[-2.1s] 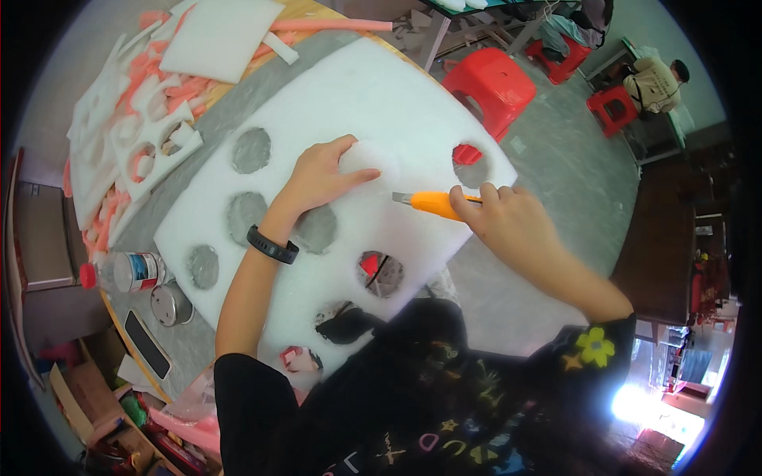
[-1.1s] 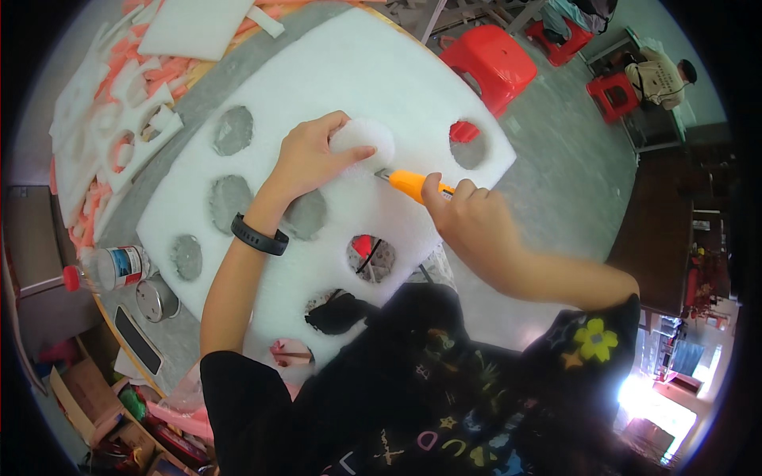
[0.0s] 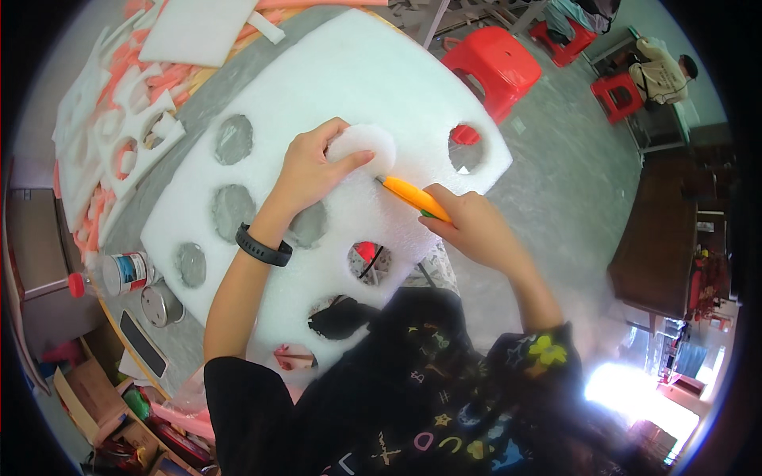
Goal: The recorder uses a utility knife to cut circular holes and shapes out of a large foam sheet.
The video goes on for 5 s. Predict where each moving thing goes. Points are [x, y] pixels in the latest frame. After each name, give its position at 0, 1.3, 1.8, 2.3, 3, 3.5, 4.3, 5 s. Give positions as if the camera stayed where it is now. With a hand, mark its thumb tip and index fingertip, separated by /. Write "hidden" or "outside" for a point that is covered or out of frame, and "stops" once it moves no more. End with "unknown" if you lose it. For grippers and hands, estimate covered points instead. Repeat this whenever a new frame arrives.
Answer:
orange and green utility knife: [416, 199] [410, 228] [403, 236] [414, 262] [452, 203] [408, 83] [417, 86] [464, 213]
white foam disc: [362, 151] [363, 153] [361, 155] [357, 151] [358, 150] [360, 166] [357, 171] [360, 165]
large white foam sheet with holes: [333, 190] [333, 190] [333, 190] [333, 190] [333, 190] [341, 201] [343, 202] [350, 203]
left hand: [369, 156]/[351, 146] [371, 158]/[350, 143] [367, 159]/[349, 144] [362, 155]/[345, 142] [366, 151]/[357, 123] [372, 161]/[358, 161] [366, 159]/[345, 162] [373, 156]/[353, 159]
right hand: [427, 223]/[430, 202] [418, 222]/[394, 234] [407, 233]/[382, 242] [419, 277]/[405, 277] [443, 233]/[444, 230] [397, 90]/[397, 96] [410, 94]/[408, 103] [481, 232]/[472, 226]

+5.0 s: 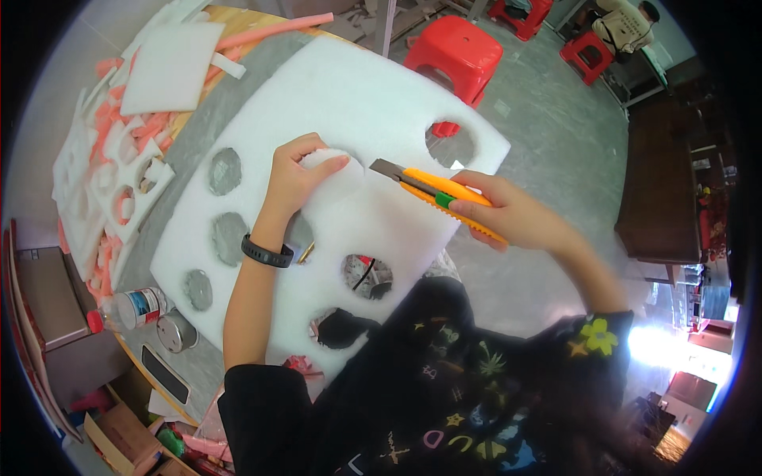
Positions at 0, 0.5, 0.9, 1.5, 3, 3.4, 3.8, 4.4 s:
orange and green utility knife: [433, 194] [417, 183] [408, 195] [404, 214] [389, 219] [393, 220] [401, 220] [390, 205]
white foam disc: [332, 171] [330, 165] [332, 165] [336, 166] [326, 163] [327, 164] [309, 160] [310, 164]
left hand: [342, 161]/[326, 168] [346, 157]/[325, 162] [349, 155]/[326, 162] [344, 154]/[329, 160] [336, 150]/[322, 156] [333, 179]/[326, 158] [312, 167]/[306, 154] [311, 172]/[304, 159]
right hand: [452, 207]/[446, 205] [418, 184]/[431, 193] [403, 191]/[414, 211] [398, 209]/[402, 228] [378, 201]/[378, 223] [383, 204]/[382, 226] [398, 205]/[398, 231] [375, 189]/[387, 215]

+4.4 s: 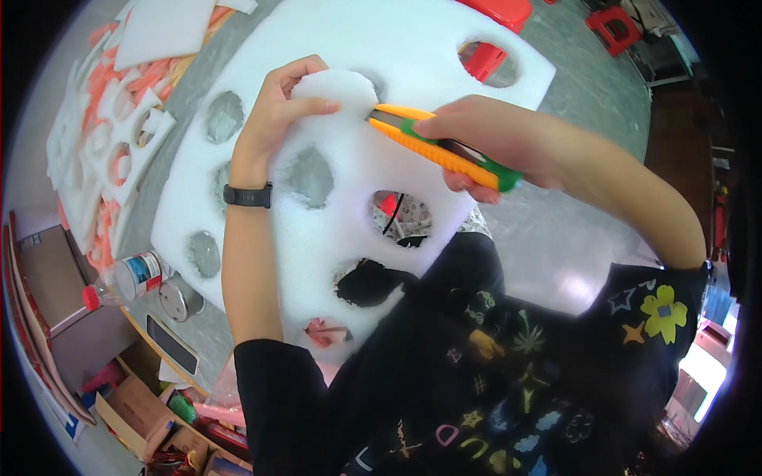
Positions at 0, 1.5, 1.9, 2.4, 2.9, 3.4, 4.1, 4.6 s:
orange and green utility knife: [436, 144] [437, 166] [428, 154] [379, 188] [338, 212] [323, 205] [339, 200] [330, 188]
white foam disc: [335, 98] [322, 93] [326, 93] [334, 98] [328, 97] [332, 100] [329, 98] [278, 72]
left hand: [336, 106]/[327, 93] [319, 88]/[317, 68] [324, 87]/[321, 71] [334, 99]/[329, 85] [326, 99]/[323, 84] [331, 101]/[327, 86] [329, 101]/[325, 86] [266, 64]/[271, 51]
right hand: [420, 125]/[431, 157] [436, 147]/[427, 174] [415, 131]/[414, 165] [370, 160]/[366, 191] [333, 192]/[322, 210] [317, 187]/[311, 203] [331, 187]/[323, 199] [321, 183]/[319, 195]

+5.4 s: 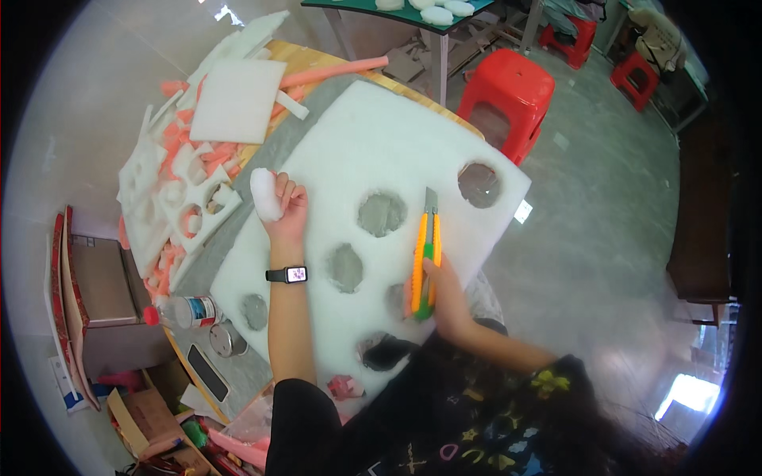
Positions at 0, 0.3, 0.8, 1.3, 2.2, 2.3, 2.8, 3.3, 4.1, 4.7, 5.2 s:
orange and green utility knife: [426, 256] [426, 254] [425, 253] [550, 217] [513, 331] [513, 331] [516, 287] [516, 199] [544, 228] [436, 153] [342, 60]
white foam disc: [265, 194] [283, 162] [295, 155] [386, 77] outside outside outside hidden hidden hidden hidden
left hand: [261, 182]/[269, 172] [272, 172]/[283, 157] [301, 172]/[276, 154] [361, 95]/[378, 59] [398, 8]/[392, 12] [401, 7]/[394, 11] [384, 149]/[399, 111] [392, 376]/[354, 333] [341, 374]/[314, 355] [357, 381]/[318, 364] [312, 298]/[297, 276]
right hand: [426, 257]/[419, 261] [427, 262]/[416, 261] [426, 257]/[417, 254] [551, 218]/[543, 215] [513, 324]/[510, 326] [515, 326]/[512, 327] [513, 288]/[511, 289] [509, 208]/[507, 201] [542, 227]/[537, 215] [442, 143]/[423, 110] [357, 55]/[331, 52]

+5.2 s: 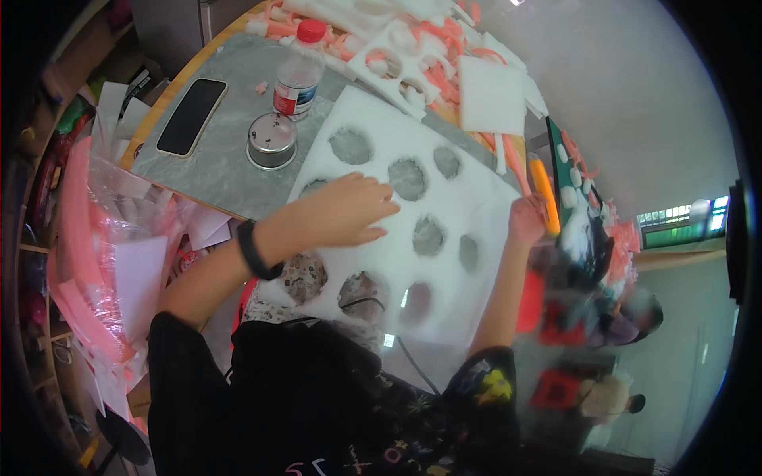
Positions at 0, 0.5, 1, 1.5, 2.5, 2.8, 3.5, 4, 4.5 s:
orange and green utility knife: [543, 193] [521, 189] [523, 189] [523, 190] [514, 193] stops
left hand: [377, 234]/[394, 212] [419, 159]/[427, 132] [406, 141]/[418, 122] unknown
right hand: [548, 203]/[548, 184] [538, 193]/[521, 166] [541, 209]/[527, 175] [540, 202]/[527, 174] [517, 186]/[507, 174] [517, 190]/[505, 180] [515, 190]/[509, 183] stops

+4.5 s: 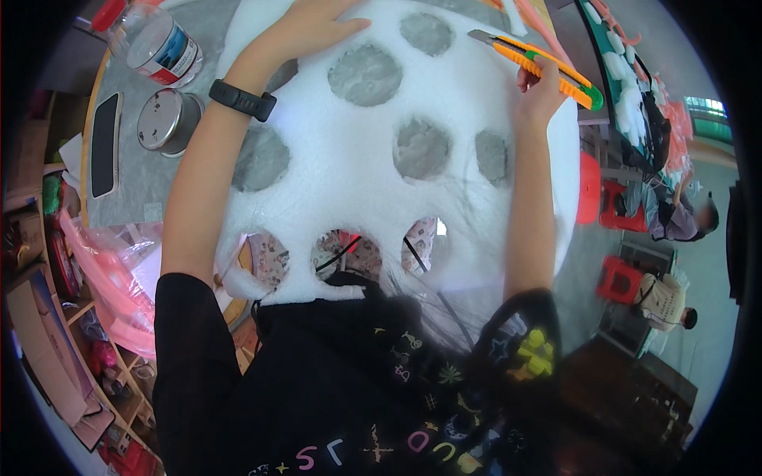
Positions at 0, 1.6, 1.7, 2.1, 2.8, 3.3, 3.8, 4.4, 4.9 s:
orange and green utility knife: [541, 67] [568, 69] [578, 75] [599, 79] [594, 79] [587, 81] [593, 80] [584, 78] [584, 80]
right hand: [539, 57]/[537, 49] [566, 57]/[554, 53] [568, 54]/[554, 50] [579, 60]/[572, 62] [592, 68]/[581, 67] [579, 65]/[569, 71] [586, 65]/[577, 65] [583, 56]/[570, 54] [582, 56]/[569, 56]

